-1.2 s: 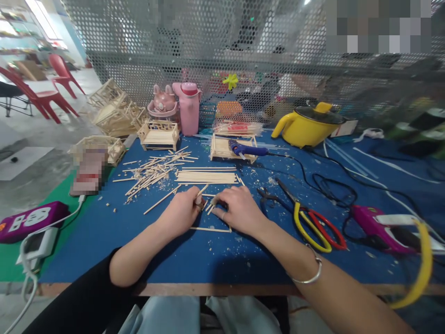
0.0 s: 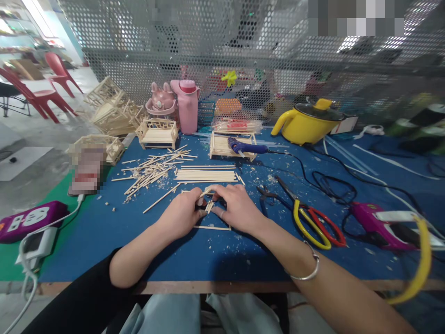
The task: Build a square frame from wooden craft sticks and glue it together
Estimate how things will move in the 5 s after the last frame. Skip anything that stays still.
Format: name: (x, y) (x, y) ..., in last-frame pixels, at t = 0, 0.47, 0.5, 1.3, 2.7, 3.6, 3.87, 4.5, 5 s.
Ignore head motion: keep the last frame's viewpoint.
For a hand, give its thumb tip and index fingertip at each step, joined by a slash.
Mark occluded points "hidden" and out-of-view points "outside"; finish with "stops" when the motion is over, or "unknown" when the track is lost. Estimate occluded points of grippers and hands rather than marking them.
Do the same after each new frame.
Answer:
short wooden sticks: (204, 194) (206, 194) (206, 194) (205, 194) (198, 190) (187, 186) (184, 189) (184, 190) (188, 193)
left hand: (227, 215)/(223, 212) (226, 214)/(223, 212) (226, 214)/(223, 212) (224, 213)/(224, 213) (221, 208)/(217, 210) (224, 187)/(220, 197) (220, 185)/(226, 196) (228, 188)/(226, 198) (228, 192)/(223, 207)
right hand: (237, 212)/(231, 198) (237, 212)/(231, 199) (237, 212)/(231, 199) (237, 211)/(232, 204) (250, 208)/(235, 193) (267, 176)/(249, 193) (272, 178)/(230, 189) (280, 177)/(230, 182) (285, 168)/(248, 164)

